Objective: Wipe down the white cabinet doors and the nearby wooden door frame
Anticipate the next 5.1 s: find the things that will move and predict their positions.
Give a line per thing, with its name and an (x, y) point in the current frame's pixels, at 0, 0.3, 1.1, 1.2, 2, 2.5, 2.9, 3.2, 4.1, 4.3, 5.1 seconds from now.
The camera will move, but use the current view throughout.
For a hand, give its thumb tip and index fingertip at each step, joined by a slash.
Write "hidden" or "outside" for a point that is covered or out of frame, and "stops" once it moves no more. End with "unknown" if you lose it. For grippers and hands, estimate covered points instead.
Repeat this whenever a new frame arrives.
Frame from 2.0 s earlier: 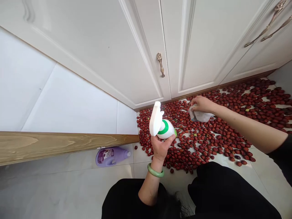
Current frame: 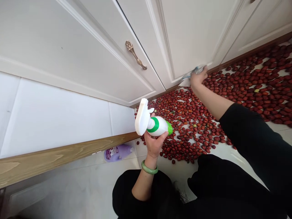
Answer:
white and green spray bottle: (153, 124) (147, 125) (132, 133) (129, 133) (128, 121) (133, 124) (170, 116) (212, 109) (256, 65) (256, 59) outside
grey cleaning cloth: (191, 77) (164, 110) (143, 126) (141, 125) hidden hidden (183, 119) (232, 109) outside outside outside
pile of red dates: (208, 113) (208, 113) (203, 109) (200, 110) (205, 111) (199, 113) (211, 109) (218, 107) stops
left hand: (168, 130)/(156, 118) (160, 133)/(150, 120) (141, 144)/(133, 129) (138, 144)/(130, 130) (133, 134)/(130, 116) (132, 140)/(139, 115) (178, 131)/(172, 113) (230, 126)/(209, 106) outside/(240, 56) outside/(239, 52) unknown
right hand: (195, 74)/(207, 66) (160, 107)/(160, 98) (178, 97)/(186, 94) (168, 105)/(173, 100) (211, 114)/(215, 112) (237, 113)/(250, 119) unknown

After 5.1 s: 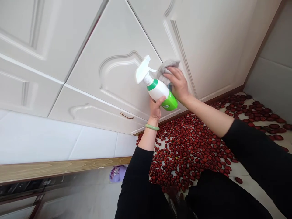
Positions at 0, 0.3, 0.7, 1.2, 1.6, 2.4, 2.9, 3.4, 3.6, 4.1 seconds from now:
white and green spray bottle: (156, 89) (160, 89) (166, 86) (164, 87) (164, 87) (158, 81) (142, 89) (135, 99) (132, 103) (137, 107)
grey cleaning cloth: (167, 72) (174, 85) (192, 82) (188, 12) (184, 19) (241, 41) (150, 40) (157, 29) outside outside
left hand: (166, 95)/(161, 87) (169, 95)/(162, 87) (175, 91)/(165, 85) (172, 91)/(164, 86) (172, 92)/(164, 85) (166, 86)/(160, 80) (150, 93)/(144, 86) (143, 104)/(138, 94) (139, 110)/(135, 98) (146, 115)/(141, 103)
right hand: (170, 82)/(164, 75) (176, 91)/(169, 86) (198, 84)/(190, 76) (185, 35)/(179, 12) (177, 51)/(170, 39) (236, 34)/(253, 17) (158, 44)/(148, 44) (159, 41)/(149, 29) outside outside

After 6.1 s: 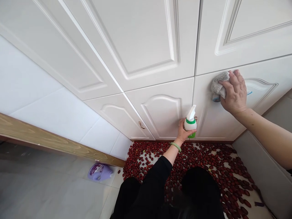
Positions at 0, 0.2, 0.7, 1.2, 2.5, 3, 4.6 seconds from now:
white and green spray bottle: (191, 122) (192, 123) (193, 140) (193, 147) (187, 162) (186, 161) (187, 143)
grey cleaning cloth: (220, 86) (220, 86) (225, 84) (155, 98) (138, 99) (177, 115) (197, 138)
white arched-panel cabinet door: (163, 113) (165, 113) (164, 121) (160, 128) (148, 135) (150, 132) (161, 111)
left hand: (198, 131)/(188, 120) (198, 131)/(189, 121) (200, 152)/(191, 136) (199, 163)/(192, 144) (189, 181)/(185, 157) (187, 180)/(185, 157) (192, 154)/(187, 140)
right hand: (221, 90)/(219, 82) (218, 91)/(218, 82) (225, 83)/(222, 69) (160, 105)/(151, 93) (138, 99)/(134, 97) (172, 115)/(165, 108) (196, 135)/(195, 127)

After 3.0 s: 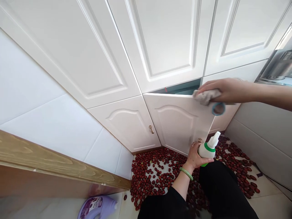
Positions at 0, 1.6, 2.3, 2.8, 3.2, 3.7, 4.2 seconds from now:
white and green spray bottle: (208, 148) (202, 133) (224, 122) (238, 120) (247, 126) (245, 125) (244, 123)
grey cleaning cloth: (209, 99) (205, 129) (222, 140) (238, 114) (257, 81) (261, 70) (263, 64)
white arched-panel cabinet door: (178, 125) (185, 103) stops
white arched-panel cabinet door: (230, 106) (224, 97) (230, 99) (244, 91) (243, 99) (241, 97) (243, 94)
left hand: (216, 164)/(204, 146) (211, 140)/(199, 132) (236, 133)/(221, 118) (251, 133)/(232, 119) (260, 139)/(239, 122) (258, 138)/(238, 122) (258, 137)/(239, 121)
right hand: (206, 99)/(194, 98) (204, 126)/(201, 121) (219, 136)/(212, 129) unknown

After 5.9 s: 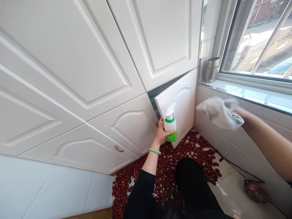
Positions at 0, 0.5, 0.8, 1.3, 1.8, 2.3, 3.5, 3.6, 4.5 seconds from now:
white and green spray bottle: (170, 124) (163, 121) (160, 121) (164, 121) (166, 121) (153, 119) (157, 138) (157, 137) (164, 156)
grey cleaning cloth: (195, 103) (205, 117) (171, 104) (190, 89) (195, 95) (192, 100) (172, 92) (169, 91) (164, 121)
white arched-panel cabinet door: (180, 105) (177, 104) (178, 103) (175, 101) stops
left hand: (179, 132)/(171, 122) (168, 128)/(164, 121) (166, 127)/(162, 119) (169, 127)/(164, 121) (172, 128)/(164, 117) (161, 126)/(152, 114) (164, 142)/(156, 135) (164, 142)/(157, 136) (171, 161)/(163, 153)

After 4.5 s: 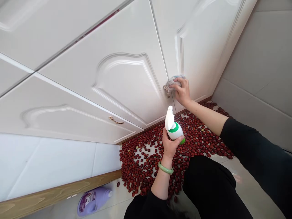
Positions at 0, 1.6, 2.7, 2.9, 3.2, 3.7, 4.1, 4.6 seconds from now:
white and green spray bottle: (174, 128) (178, 87) (177, 89) (177, 89) (178, 89) (179, 90) (181, 89) (181, 88)
grey cleaning cloth: (175, 83) (195, 89) (190, 73) (197, 63) (202, 90) (218, 50) (206, 93) (206, 94)
left hand: (184, 135)/(172, 125) (186, 97)/(175, 86) (186, 98)/(171, 86) (186, 98)/(172, 87) (186, 98)/(173, 88) (187, 99)/(174, 87) stops
right hand: (174, 86)/(168, 85) (189, 89)/(192, 83) (188, 79)/(186, 71) (194, 69)/(194, 61) (202, 86)/(207, 80) (211, 55)/(219, 42) (203, 94)/(207, 91) (206, 96)/(210, 92)

